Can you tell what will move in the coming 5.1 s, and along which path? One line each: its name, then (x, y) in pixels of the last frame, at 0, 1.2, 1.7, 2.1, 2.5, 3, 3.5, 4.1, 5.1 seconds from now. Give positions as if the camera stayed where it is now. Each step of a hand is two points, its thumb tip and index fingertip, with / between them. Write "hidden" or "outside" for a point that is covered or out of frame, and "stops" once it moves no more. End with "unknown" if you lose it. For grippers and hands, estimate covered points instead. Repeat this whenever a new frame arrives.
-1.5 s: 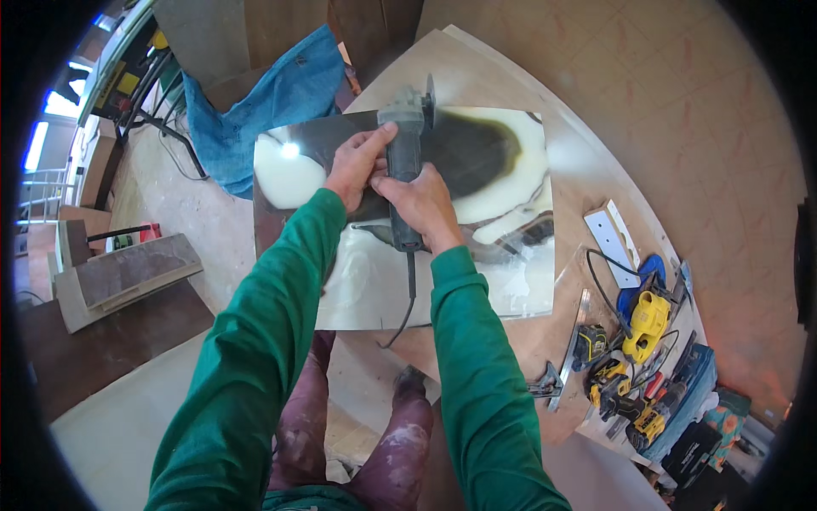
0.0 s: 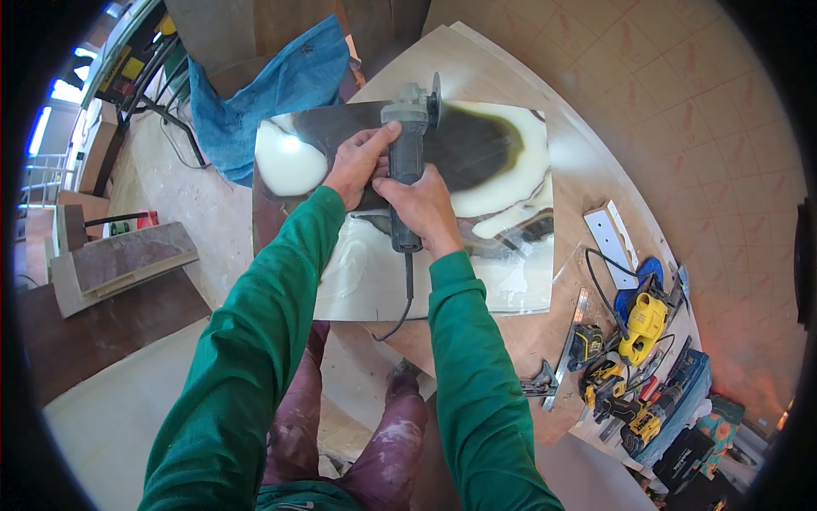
gray corded angle grinder: (407, 158) (405, 163) (406, 165) (407, 168) (407, 172) (407, 173) (408, 175) (407, 178) (408, 183)
left hand: (396, 124)/(392, 137) (395, 130)/(393, 142) (399, 136)/(394, 143) (404, 137)/(397, 143) (406, 140)/(397, 146) (405, 144)/(397, 149) (404, 146)/(397, 151) (404, 148)/(396, 151) (403, 154)/(398, 158)
right hand: (377, 181)/(407, 178) (380, 189)/(406, 180) (380, 190)/(406, 184) (379, 192)/(407, 185) (378, 195)/(407, 190) (380, 200)/(407, 191) (378, 202)/(408, 196) (376, 204)/(406, 196) (375, 211)/(405, 201)

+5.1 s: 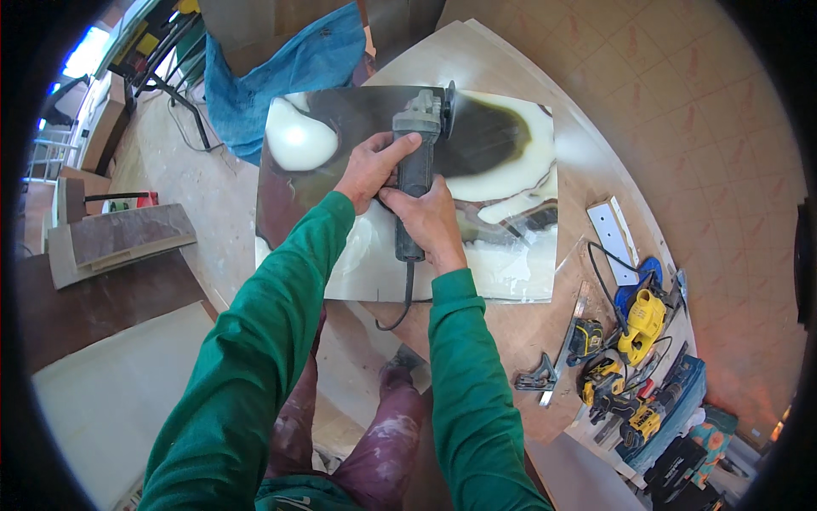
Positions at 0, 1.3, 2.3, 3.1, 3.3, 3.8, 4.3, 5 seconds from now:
gray corded angle grinder: (416, 166) (417, 174) (416, 179) (416, 186) (415, 186) (415, 188) (416, 193) (415, 198)
left hand: (414, 136)/(407, 143) (414, 145)/(405, 150) (415, 151)/(403, 153) (416, 160)/(403, 158) (415, 161)/(402, 160) (415, 163)/(403, 162) (416, 168)/(403, 164) (413, 171)/(403, 169)
right hand: (383, 190)/(412, 185) (383, 199)/(411, 193) (384, 206)/(413, 199) (382, 212)/(412, 205) (381, 214)/(412, 208) (381, 216)/(412, 211) (383, 220)/(410, 211) (384, 226)/(410, 215)

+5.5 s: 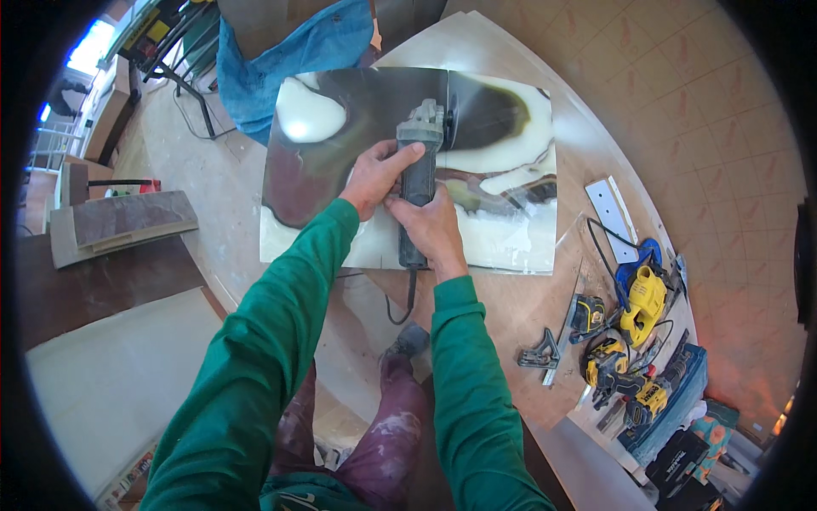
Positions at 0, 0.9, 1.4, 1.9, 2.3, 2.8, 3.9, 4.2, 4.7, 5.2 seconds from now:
gray corded angle grinder: (419, 174) (418, 177) (417, 180) (418, 183) (417, 185) (417, 188) (418, 195) stops
left hand: (419, 148)/(406, 149) (419, 152)/(406, 152) (416, 154)/(407, 157) (417, 157)/(407, 159) (416, 159)/(406, 159) (416, 162)/(407, 162) (417, 169)/(407, 169) stops
right hand: (387, 198)/(414, 194) (387, 202)/(416, 198) (389, 206)/(414, 198) (390, 210)/(412, 198) (388, 213)/(413, 201) (387, 214)/(416, 205) (388, 222)/(415, 212) stops

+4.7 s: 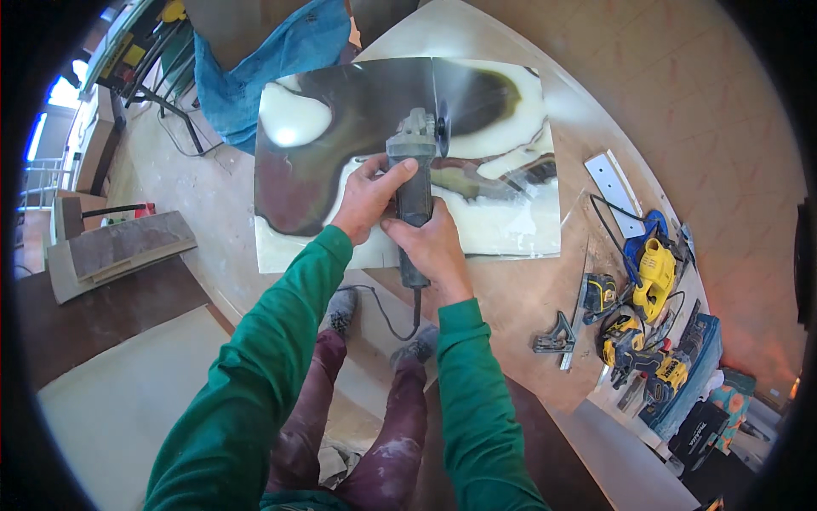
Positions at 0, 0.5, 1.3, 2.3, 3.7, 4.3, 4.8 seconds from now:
gray corded angle grinder: (414, 188) (413, 191) (414, 194) (414, 201) (416, 208) stops
left hand: (411, 161)/(403, 161) (410, 165)/(402, 165) (412, 169)/(402, 166) (412, 177)/(397, 172) (413, 184)/(398, 178) unknown
right hand: (385, 217)/(414, 205) (386, 222)/(412, 208) (387, 226)/(412, 212) (386, 234)/(412, 220) (388, 242)/(413, 228) stops

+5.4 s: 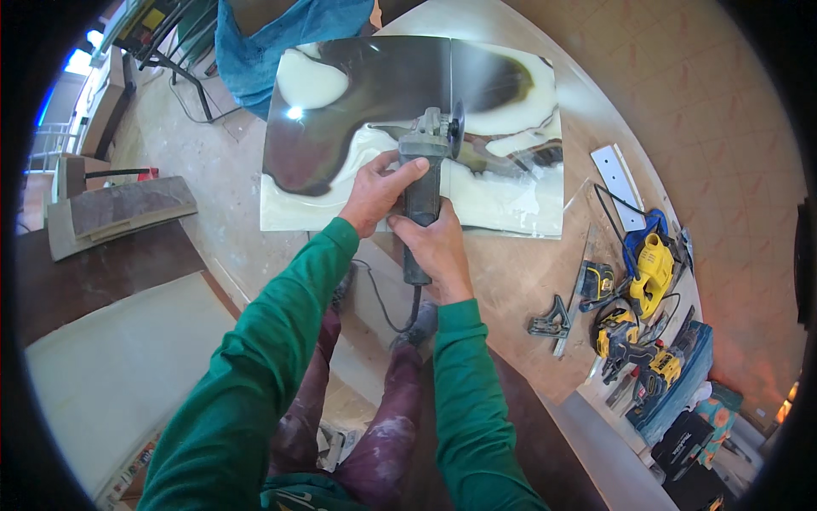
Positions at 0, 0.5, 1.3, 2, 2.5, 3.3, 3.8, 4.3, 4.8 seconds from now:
gray corded angle grinder: (423, 188) (423, 190) (422, 197) (421, 202) (421, 207) (421, 211) (420, 216) (421, 220) (420, 224)
left hand: (421, 162)/(407, 157) (422, 166)/(407, 160) (421, 173)/(407, 165) (422, 177)/(407, 170) (428, 172)/(412, 166) (429, 176)/(415, 173) (429, 180)/(415, 176) (430, 185)/(415, 180) (430, 190)/(414, 183)
right hand: (393, 217)/(418, 207) (393, 220)/(420, 210) (393, 227)/(419, 216) (390, 232)/(419, 220) (390, 235)/(421, 222) (390, 240)/(420, 225) (390, 244)/(418, 224) (391, 249)/(421, 232) (391, 254)/(420, 236)

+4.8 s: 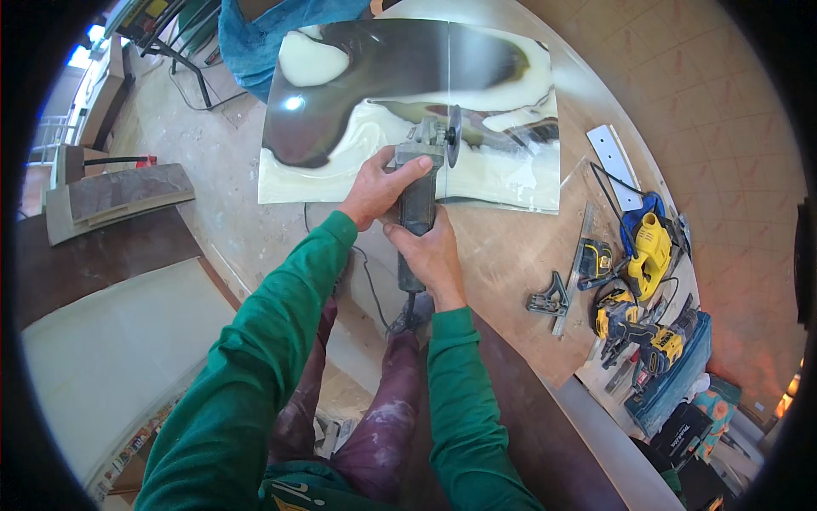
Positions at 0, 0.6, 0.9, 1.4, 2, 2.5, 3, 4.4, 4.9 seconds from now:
gray corded angle grinder: (417, 197) (417, 201) (417, 203) (418, 205) (418, 208) (417, 212) (418, 215) (416, 225) (416, 228)
left hand: (428, 161)/(411, 158) (428, 165)/(411, 161) (428, 167)/(412, 164) (427, 171)/(410, 168) (426, 175)/(410, 169) (426, 178)/(410, 172) (426, 183)/(410, 176) (426, 194)/(410, 183) (424, 195)/(412, 184)
right hand: (388, 225)/(417, 211) (389, 229)/(417, 212) (389, 231)/(418, 213) (388, 234)/(416, 216) (388, 239)/(417, 218) (389, 243)/(417, 220) (388, 246)/(416, 225) (387, 256)/(418, 229) (387, 258)/(416, 235)

